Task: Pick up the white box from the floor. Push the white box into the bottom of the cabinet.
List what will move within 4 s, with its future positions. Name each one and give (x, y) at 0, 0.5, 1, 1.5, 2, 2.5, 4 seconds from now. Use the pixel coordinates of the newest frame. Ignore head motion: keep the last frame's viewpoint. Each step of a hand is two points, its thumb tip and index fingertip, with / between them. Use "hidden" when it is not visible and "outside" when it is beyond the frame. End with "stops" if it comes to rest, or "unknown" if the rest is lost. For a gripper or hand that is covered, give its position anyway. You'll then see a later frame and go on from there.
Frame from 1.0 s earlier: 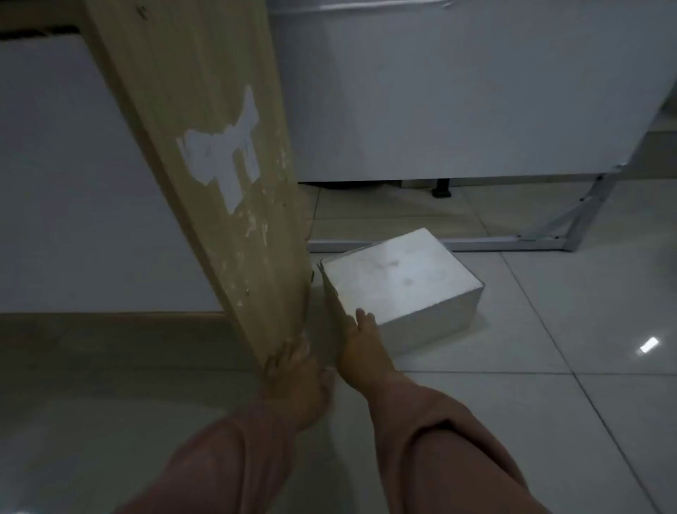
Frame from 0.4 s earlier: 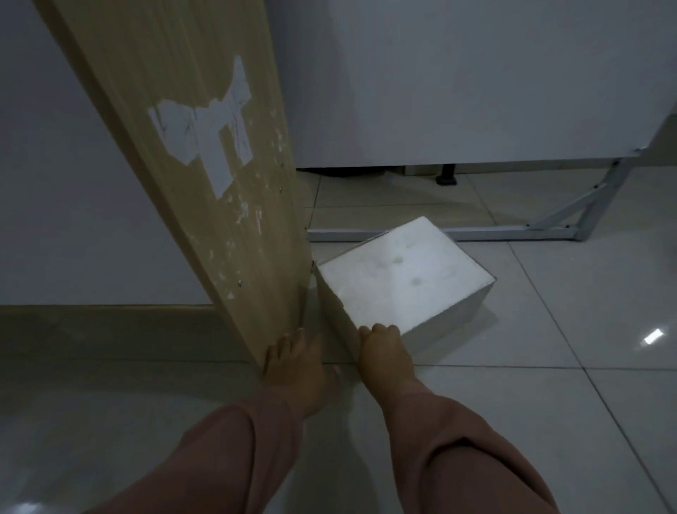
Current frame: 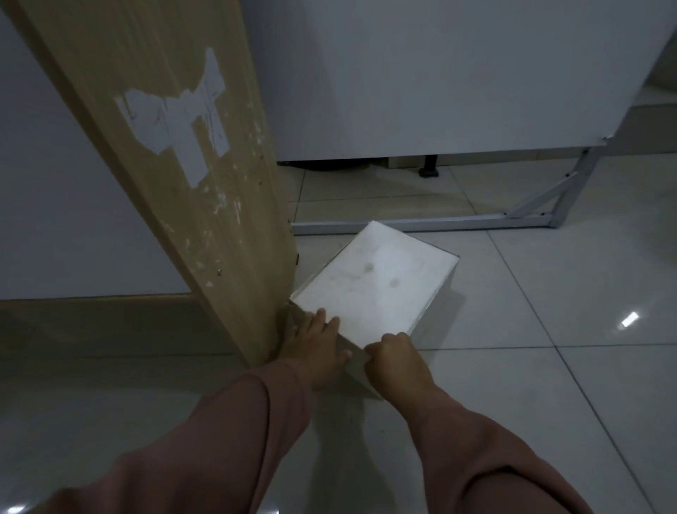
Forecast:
white cardboard box: (376, 291) (368, 304) (351, 313) (349, 345) (345, 401) (346, 397) (303, 507)
left hand: (349, 349)/(336, 313) (338, 349)/(324, 333) (304, 350)/(279, 325) (306, 393)/(274, 361) (285, 476)/(278, 435) (277, 414)/(292, 418) outside
right hand: (378, 357)/(372, 358) (388, 359)/(418, 330) (400, 360)/(413, 325) (410, 400)/(422, 357) (414, 464)/(440, 411) (431, 425)/(417, 443) outside/(411, 509)

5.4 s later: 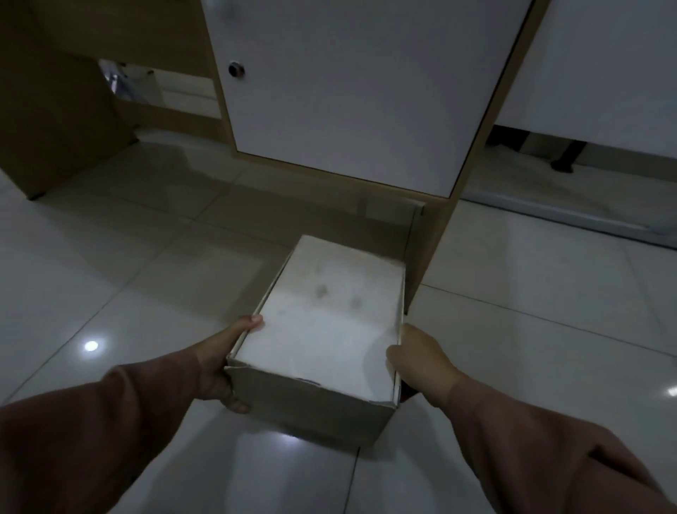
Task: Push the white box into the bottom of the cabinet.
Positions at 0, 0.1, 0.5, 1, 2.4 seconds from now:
white cardboard box: (325, 332) (330, 323) (332, 320) (332, 316) (364, 245)
left hand: (266, 325)/(270, 356) (275, 319)/(276, 344) (284, 337)/(280, 335) (294, 449)/(295, 380) (326, 326)/(332, 272)
right hand: (395, 348)/(388, 347) (398, 341)/(390, 337) (382, 358)/(389, 318) (349, 474)/(328, 404) (375, 332)/(374, 286)

